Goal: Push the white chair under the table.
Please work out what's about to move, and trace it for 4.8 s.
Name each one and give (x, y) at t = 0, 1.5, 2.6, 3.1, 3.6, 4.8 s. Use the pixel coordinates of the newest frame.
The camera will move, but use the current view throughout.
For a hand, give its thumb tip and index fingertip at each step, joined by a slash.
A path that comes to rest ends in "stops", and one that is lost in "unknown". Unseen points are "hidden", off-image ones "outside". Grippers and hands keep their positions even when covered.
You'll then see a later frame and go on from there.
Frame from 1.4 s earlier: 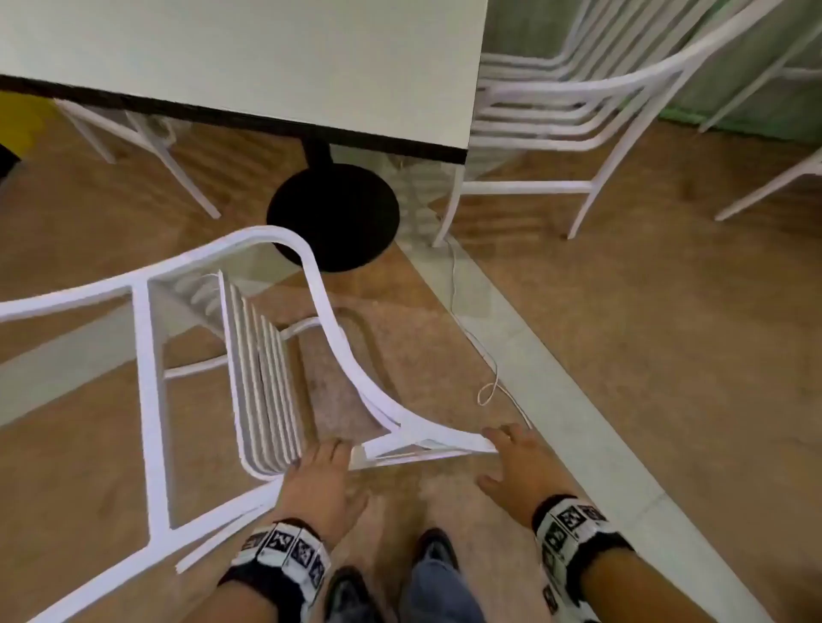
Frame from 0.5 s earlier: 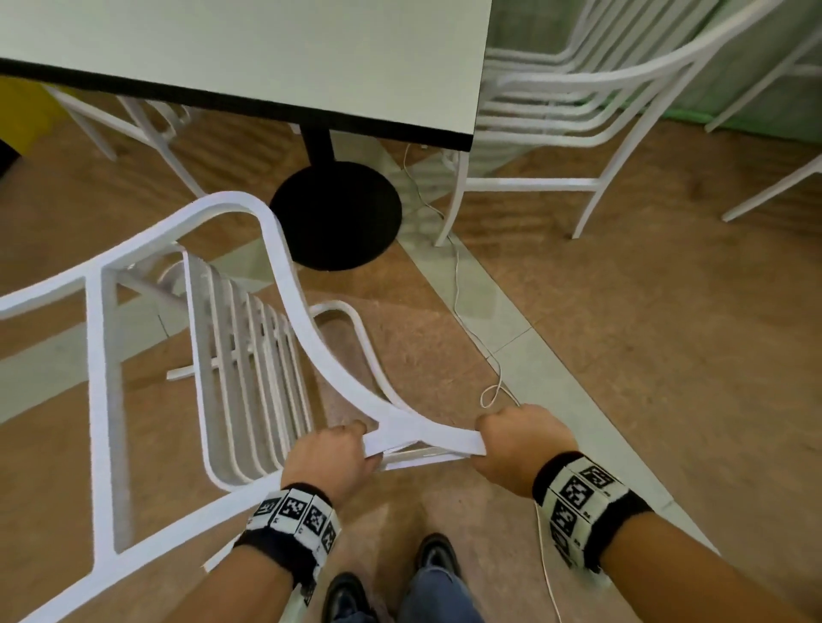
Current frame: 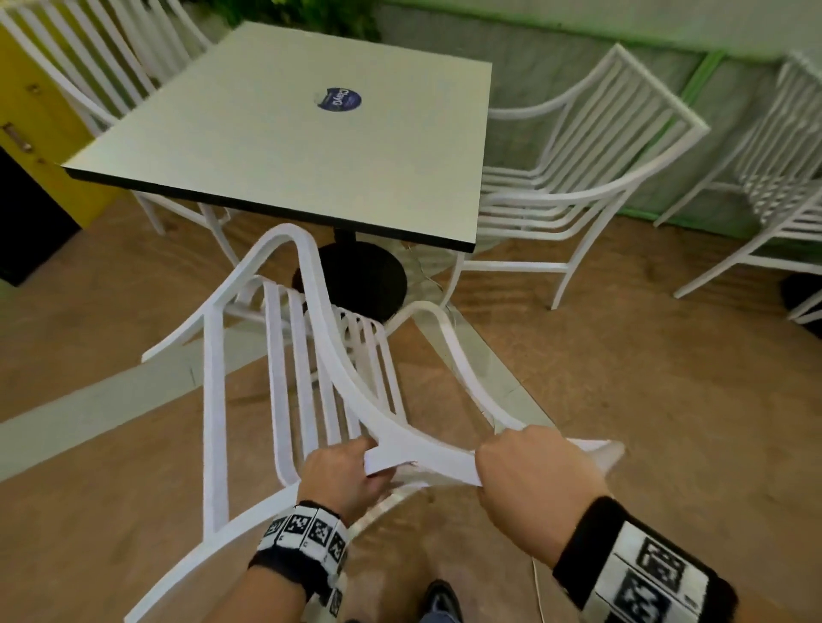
white slatted armchair: (337, 417) (351, 415) (327, 427) (334, 424) (272, 418) (252, 336)
left hand: (396, 470)/(373, 477) (283, 436)/(264, 464) (224, 533)/(220, 520) (242, 520)/(251, 515) (99, 499)/(112, 493) (125, 353)/(125, 349)
right hand: (502, 463)/(507, 493) (471, 521)/(479, 495) (351, 507)/(359, 495) (432, 477)/(428, 472) (295, 502)/(297, 496) (230, 369)/(244, 366)

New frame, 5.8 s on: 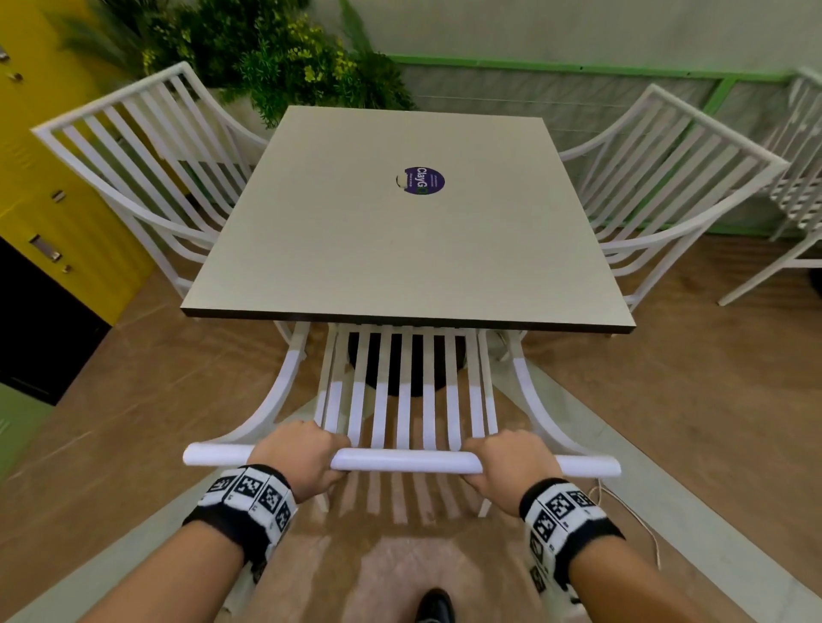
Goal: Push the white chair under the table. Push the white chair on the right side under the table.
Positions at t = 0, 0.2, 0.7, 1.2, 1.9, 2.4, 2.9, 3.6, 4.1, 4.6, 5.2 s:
white slatted armchair: (403, 417) (407, 413) (408, 408) (405, 403) (406, 408) (489, 347) stops
left hand: (348, 465)/(341, 459) (355, 466)/(345, 460) (359, 465)/(352, 460) (345, 461)/(335, 457) (348, 461)/(337, 459) (347, 495)/(344, 454) unknown
right hand: (467, 469)/(468, 462) (472, 466)/(477, 462) (471, 465)/(480, 463) (460, 467)/(467, 465) (461, 470)/(471, 470) (475, 495)/(478, 444) unknown

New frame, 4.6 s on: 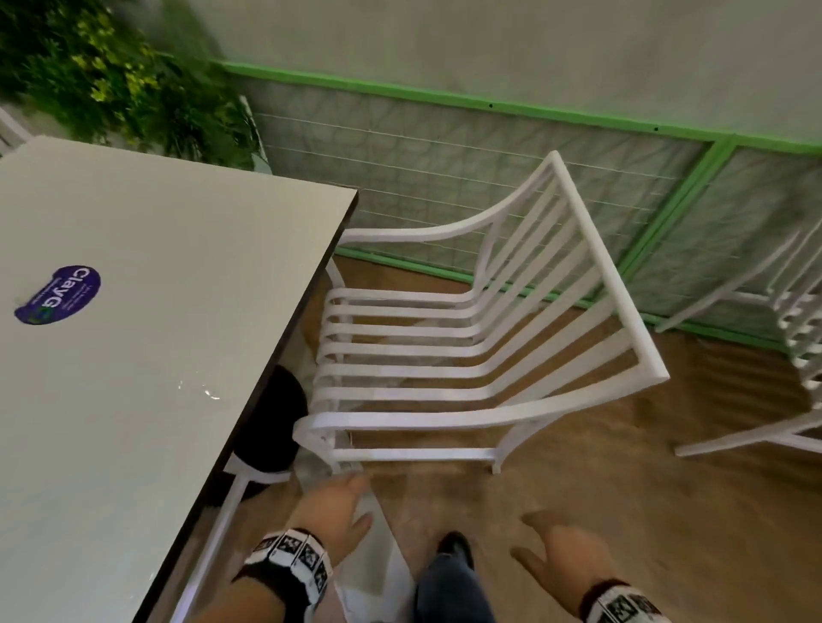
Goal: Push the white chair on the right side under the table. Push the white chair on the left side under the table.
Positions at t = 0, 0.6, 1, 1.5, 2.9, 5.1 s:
white slatted armchair: (475, 340) (471, 350) (464, 354) (462, 362) (448, 372) (434, 369)

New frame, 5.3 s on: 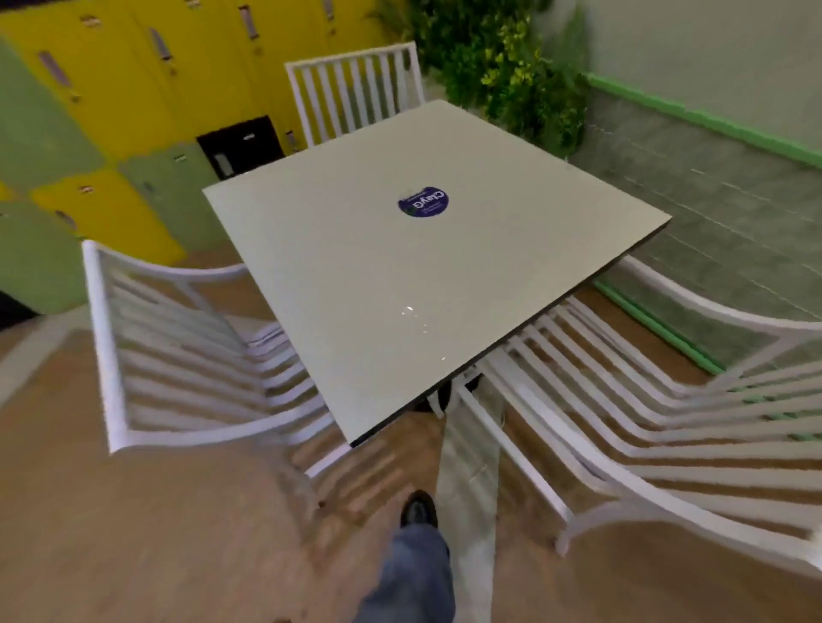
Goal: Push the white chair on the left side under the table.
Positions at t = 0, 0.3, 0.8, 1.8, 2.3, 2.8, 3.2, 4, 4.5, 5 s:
white slatted armchair: (357, 100) (357, 100) (357, 100) (357, 100) (357, 100) (357, 100) (344, 120) (351, 115) (344, 101) (339, 105)

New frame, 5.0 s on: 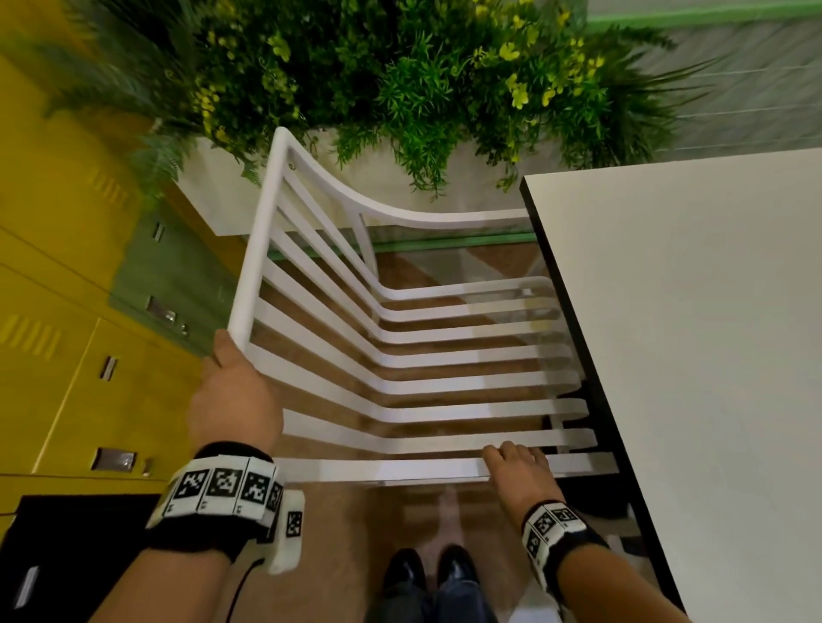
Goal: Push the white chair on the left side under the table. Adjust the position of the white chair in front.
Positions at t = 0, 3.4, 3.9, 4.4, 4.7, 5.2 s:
white slatted armchair: (385, 360) (474, 499) stops

